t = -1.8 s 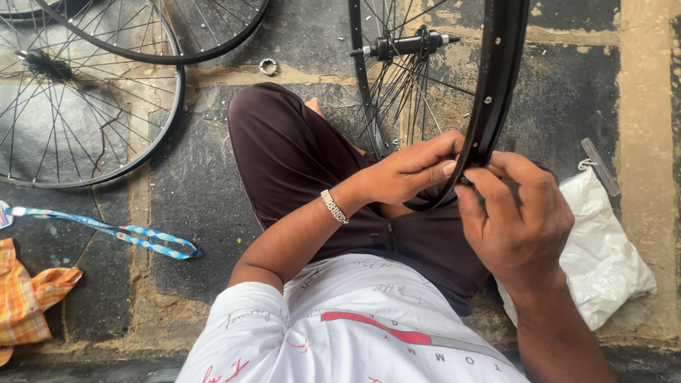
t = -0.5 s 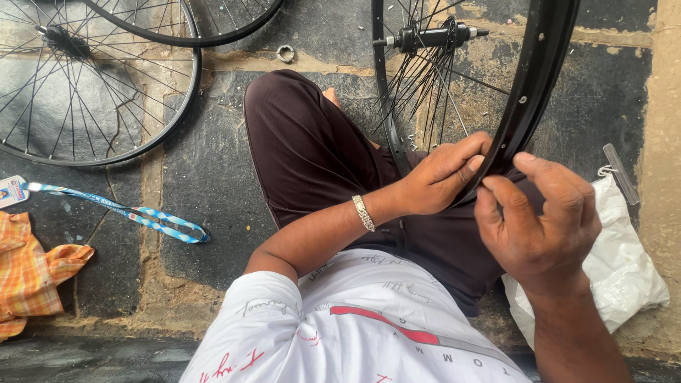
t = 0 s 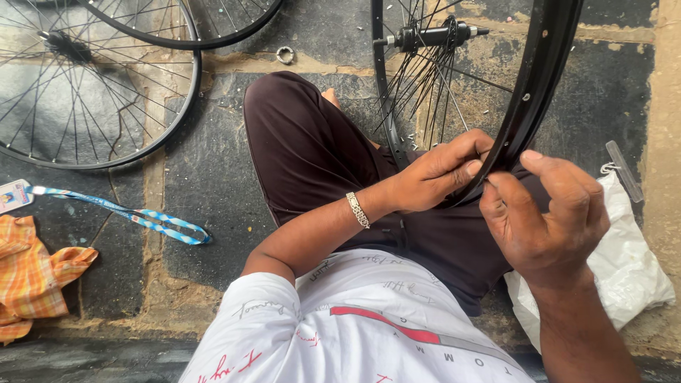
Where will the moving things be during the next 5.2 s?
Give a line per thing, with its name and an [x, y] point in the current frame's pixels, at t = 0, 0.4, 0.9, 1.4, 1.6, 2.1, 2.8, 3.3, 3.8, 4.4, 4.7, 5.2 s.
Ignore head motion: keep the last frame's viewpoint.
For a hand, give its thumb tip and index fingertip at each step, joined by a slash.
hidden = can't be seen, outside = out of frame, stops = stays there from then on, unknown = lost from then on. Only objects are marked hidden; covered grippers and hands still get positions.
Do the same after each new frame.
black bicycle wheel, partly laced: [434, 37] [433, 40] [432, 40] [433, 40] [430, 38] [431, 38] [432, 39] [446, 41] [444, 41] [422, 36] [421, 42] [415, 52]
left hand: [480, 168]/[499, 160] [486, 163]/[504, 158] [485, 165]/[500, 161] [487, 161]/[496, 165] [481, 157]/[502, 153] [484, 153]/[505, 156] [485, 156]/[496, 167] [451, 116]/[453, 111] [440, 90]/[429, 52] [421, 96]/[419, 89] [417, 92]/[414, 66] [416, 94]/[413, 86]
right hand: [496, 175]/[496, 176] [487, 176]/[494, 175] [492, 177]/[494, 175] [491, 174]/[496, 172] [482, 178]/[500, 178] [490, 178]/[503, 178] [482, 183]/[520, 162] [421, 205]/[429, 196] [451, 204]/[449, 181] [435, 88]/[431, 87] [441, 91]/[441, 101] [441, 103]/[439, 109]

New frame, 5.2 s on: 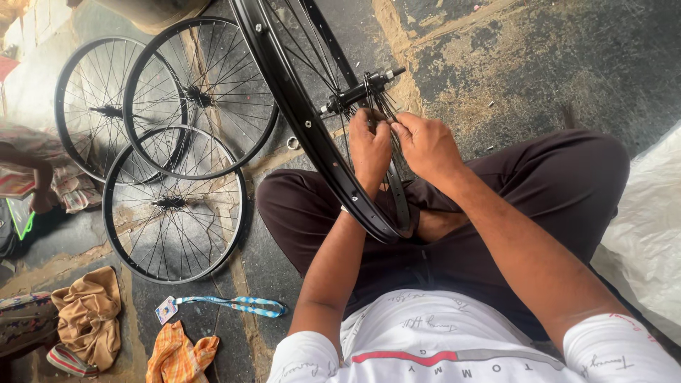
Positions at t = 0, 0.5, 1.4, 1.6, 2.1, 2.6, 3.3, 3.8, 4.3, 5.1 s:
black bicycle wheel, partly laced: [358, 94] [364, 88] [371, 83] [372, 81] [332, 91] [337, 96] [376, 67] [367, 68] [372, 67] [376, 77]
left hand: [381, 121]/[377, 116] [395, 134]/[401, 128] [406, 238]/[444, 231] [420, 232]/[444, 230] [406, 176]/[416, 170] [388, 131]/[381, 119] [387, 114]/[379, 116] [386, 113]/[375, 110] [365, 120]/[362, 118] [393, 127]/[396, 142]
right hand: [394, 124]/[400, 127] [402, 160]/[399, 131] outside outside [412, 28]/outside [410, 191]/[416, 170] [427, 179]/[424, 160] [416, 176]/[418, 158] [425, 171]/[426, 153] [418, 176]/[421, 159]

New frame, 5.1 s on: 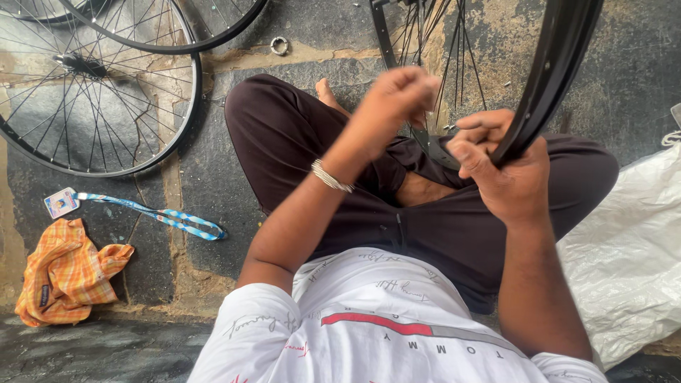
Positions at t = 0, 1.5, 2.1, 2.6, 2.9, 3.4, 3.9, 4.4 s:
black bicycle wheel, partly laced: [458, 5] outside [461, 7] outside outside outside outside outside
left hand: [435, 79]/[429, 99] [450, 105]/[466, 90] [480, 110]/[470, 85] [409, 89]/[411, 88] [421, 87]/[418, 108] [417, 91]/[418, 106] [430, 114]/[429, 100] [425, 110]/[418, 97]
right hand: [458, 149]/[464, 130] [445, 149]/[447, 144] [424, 169]/[432, 146] [482, 122]/[487, 109] [460, 125]/[464, 117] [459, 119]/[457, 114] [445, 120]/[441, 115] [478, 106]/[477, 99]

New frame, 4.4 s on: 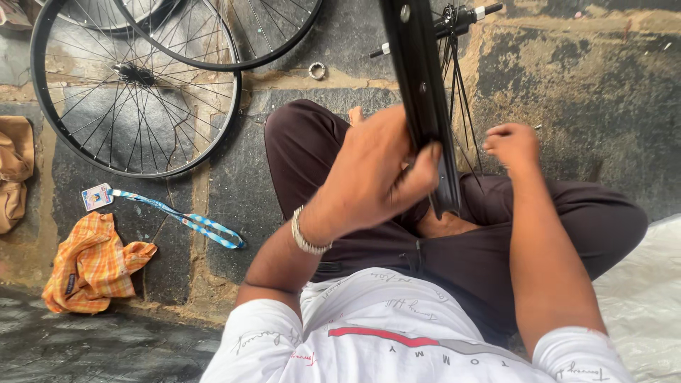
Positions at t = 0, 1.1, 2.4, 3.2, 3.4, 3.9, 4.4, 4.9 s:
black bicycle wheel, partly laced: [436, 30] [424, 80] [430, 87] [449, 77] [447, 79] [437, 80] [426, 82] [417, 83]
small silver spoke nipple: hidden [511, 206] hidden hidden hidden hidden [438, 206] [442, 203]
left hand: [432, 155]/[426, 142] [433, 203]/[436, 185] [427, 192]/[434, 179] [440, 176]/[455, 171] [439, 178]/[450, 170] [448, 176]/[461, 165] [447, 183]/[465, 169] [455, 181]/[470, 174]
right hand: [489, 138]/[489, 130] [520, 213]/[513, 204] [436, 215]/[439, 208] [447, 225]/[461, 251] [448, 229]/[460, 241] [442, 224]/[459, 221] [443, 217]/[459, 208] [449, 212]/[465, 204]

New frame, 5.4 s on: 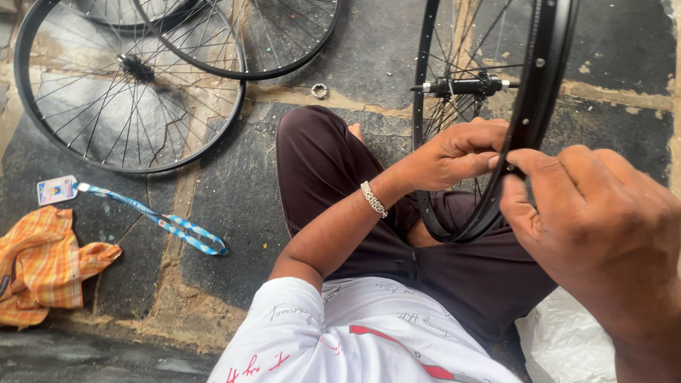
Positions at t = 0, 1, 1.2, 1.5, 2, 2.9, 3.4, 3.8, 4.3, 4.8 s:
black bicycle wheel, partly laced: [470, 86] [464, 81] [459, 81] [464, 81] [471, 81] [484, 87] [491, 87] [503, 86] [494, 87] [489, 88]
small silver spoke nipple: [511, 167] [506, 159] [505, 158] [500, 162] [494, 161] hidden hidden hidden hidden hidden
small silver spoke nipple: hidden hidden hidden hidden hidden hidden hidden hidden [544, 225] [537, 212]
left hand: [503, 163]/[511, 164] [505, 155]/[520, 152] [496, 150]/[509, 154] [486, 159]/[500, 155] [482, 157]/[505, 151] [503, 200]/[494, 201] [499, 183]/[494, 196] [499, 166]/[502, 183] [499, 153]/[512, 172] [498, 156]/[508, 176]
right hand: [513, 175]/[526, 161] [517, 175]/[532, 169] [529, 187]/[556, 174] [491, 260]/[484, 251] [490, 252]/[480, 239] [506, 220]/[499, 207] [498, 225]/[506, 214] [501, 245]/[500, 235] [541, 228]/[548, 222] [539, 215]/[539, 212]

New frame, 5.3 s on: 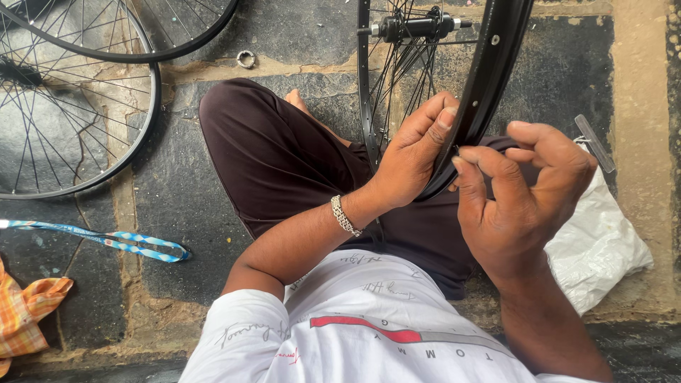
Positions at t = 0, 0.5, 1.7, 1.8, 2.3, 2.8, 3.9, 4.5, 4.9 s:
black bicycle wheel, partly laced: [419, 29] [411, 28] [411, 25] [411, 25] [396, 23] [387, 30] [383, 29] [409, 23] [412, 28]
left hand: [446, 111]/[458, 131] [445, 111]/[456, 133] [429, 139]/[466, 111] [434, 137]/[468, 115] [433, 116]/[456, 113] [447, 130]/[469, 139] [451, 129]/[479, 133] [449, 142]/[470, 126] [448, 147]/[475, 128]
right hand: [451, 157]/[471, 151] [449, 158]/[469, 154] [431, 153]/[451, 139] [434, 153]/[452, 142] [453, 139]/[467, 134] [476, 151]/[483, 153] [477, 155]/[492, 151] [473, 158]/[494, 151] [470, 163]/[489, 149]

